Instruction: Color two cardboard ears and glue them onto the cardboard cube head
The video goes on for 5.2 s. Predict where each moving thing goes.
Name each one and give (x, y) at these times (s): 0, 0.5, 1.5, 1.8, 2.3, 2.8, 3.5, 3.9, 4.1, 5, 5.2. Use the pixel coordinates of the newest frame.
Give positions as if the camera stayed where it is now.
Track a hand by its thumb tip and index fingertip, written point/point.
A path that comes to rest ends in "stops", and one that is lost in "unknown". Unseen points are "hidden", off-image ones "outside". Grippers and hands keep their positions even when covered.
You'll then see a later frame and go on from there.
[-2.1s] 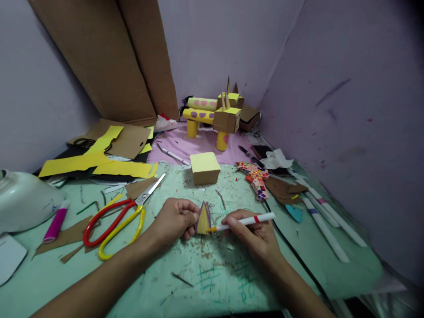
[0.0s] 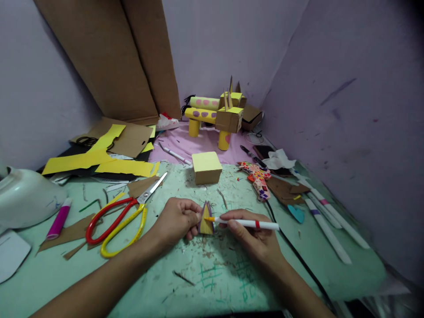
right hand: (227, 221)/(219, 220) (225, 229)/(216, 229) (225, 226)/(216, 228) (225, 226)/(217, 228) (227, 224)/(220, 228) (230, 219)/(222, 222) (233, 220)/(226, 229) (229, 219)/(224, 226) (232, 219)/(225, 226) (228, 222)/(222, 230) (229, 218)/(222, 221)

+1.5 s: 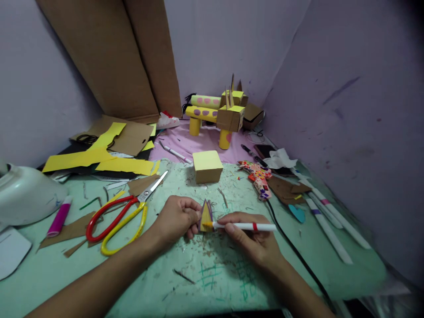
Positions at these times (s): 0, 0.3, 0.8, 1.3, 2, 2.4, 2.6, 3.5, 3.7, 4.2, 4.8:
right hand: (226, 225)/(217, 227) (226, 224)/(217, 227) (228, 223)/(221, 227) (230, 217)/(223, 221) (233, 219)/(227, 227) (230, 218)/(224, 225) (233, 218)/(225, 225) (229, 221)/(223, 229) (230, 217)/(222, 220) (227, 220)/(219, 223) (226, 224)/(218, 226)

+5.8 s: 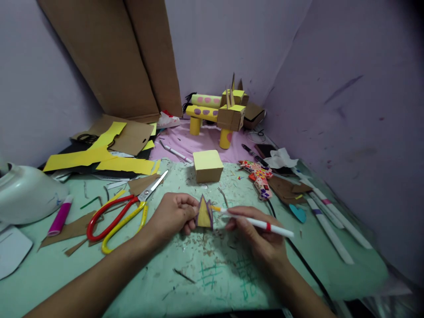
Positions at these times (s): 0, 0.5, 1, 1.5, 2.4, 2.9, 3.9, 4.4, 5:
triangular cardboard ear with purple edge: (203, 216) (185, 196) stops
white marker with yellow tip: (252, 222) (222, 208) (222, 211) (223, 212) (236, 212) (246, 211) (265, 206) (268, 219) (262, 218)
left hand: (198, 209)/(200, 209) (174, 195)/(178, 189) (176, 189)/(179, 186) (198, 219)/(203, 211) (205, 219)/(206, 217) (209, 218)/(212, 228) (207, 212)/(205, 217) (208, 214)/(208, 219) (209, 218)/(212, 219)
right hand: (236, 216)/(228, 211) (208, 228)/(212, 196) (208, 227)/(209, 205) (210, 227)/(210, 205) (220, 214)/(220, 209) (222, 210)/(227, 208) (254, 196)/(241, 189) (253, 208)/(248, 215) (247, 209)/(238, 209)

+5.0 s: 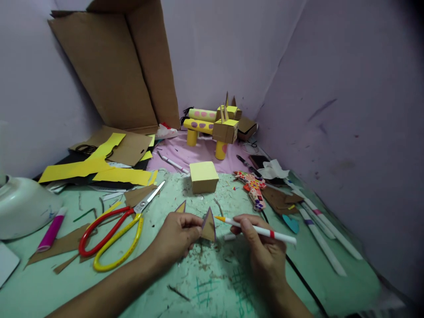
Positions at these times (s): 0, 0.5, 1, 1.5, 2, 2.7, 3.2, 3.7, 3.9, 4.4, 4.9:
white marker with yellow tip: (256, 230) (240, 226) (237, 222) (262, 240) (255, 238) (249, 237) (246, 241) (245, 239) (243, 243) (241, 243) (248, 234)
left hand: (205, 230)/(208, 231) (200, 232)/(204, 228) (212, 238)/(207, 240) (207, 237)/(211, 231) (207, 236)/(211, 228) (207, 240)/(211, 231) stops
right hand: (242, 220)/(233, 221) (221, 228)/(221, 216) (217, 226)/(224, 216) (251, 226)/(237, 228) (243, 227)/(234, 235) (234, 230)/(227, 227) (232, 235)/(223, 238) (232, 232)/(223, 233) (229, 236)/(220, 240) (226, 237)/(218, 241) (234, 228)/(225, 225)

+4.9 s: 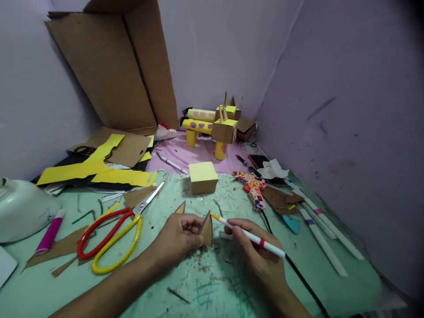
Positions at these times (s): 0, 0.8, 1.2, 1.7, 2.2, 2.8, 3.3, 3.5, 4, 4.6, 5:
white marker with yellow tip: (248, 235) (250, 239) (251, 236) (251, 241) (248, 237) (250, 233) (246, 240) (248, 235) (248, 236) (245, 240) (243, 244)
right hand: (233, 229)/(225, 226) (236, 231)/(228, 238) (238, 227)/(229, 232) (237, 232)/(231, 245) (234, 230)/(226, 236) (236, 226)/(229, 225) (232, 231)/(225, 242) (233, 227)/(226, 229) (233, 229)/(225, 232) (230, 232)/(223, 238) (228, 236)/(223, 247)

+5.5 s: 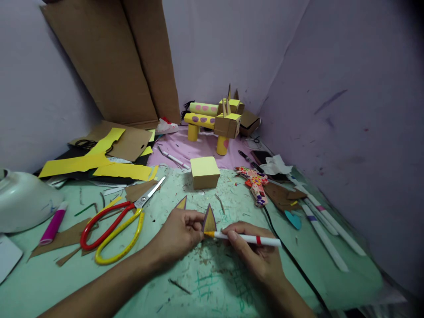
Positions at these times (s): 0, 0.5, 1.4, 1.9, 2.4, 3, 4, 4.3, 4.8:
white marker with yellow tip: (243, 238) (245, 236) (242, 238) (247, 234) (247, 232) (249, 231) (250, 230) (250, 233) (251, 234)
left hand: (211, 238)/(218, 233) (208, 228)/(209, 236) (203, 220)/(204, 232) (205, 222)/(206, 234) (206, 222)/(208, 233) (205, 224)/(209, 235) (206, 224)/(211, 236) (206, 225)/(209, 235) (205, 224)/(208, 233)
right hand: (228, 231)/(223, 241) (231, 229)/(223, 235) (228, 232)/(221, 240) (234, 228)/(225, 234) (233, 225)/(225, 231) (234, 225)/(226, 226) (235, 224)/(227, 227) (238, 225)/(231, 237) (238, 225)/(232, 237)

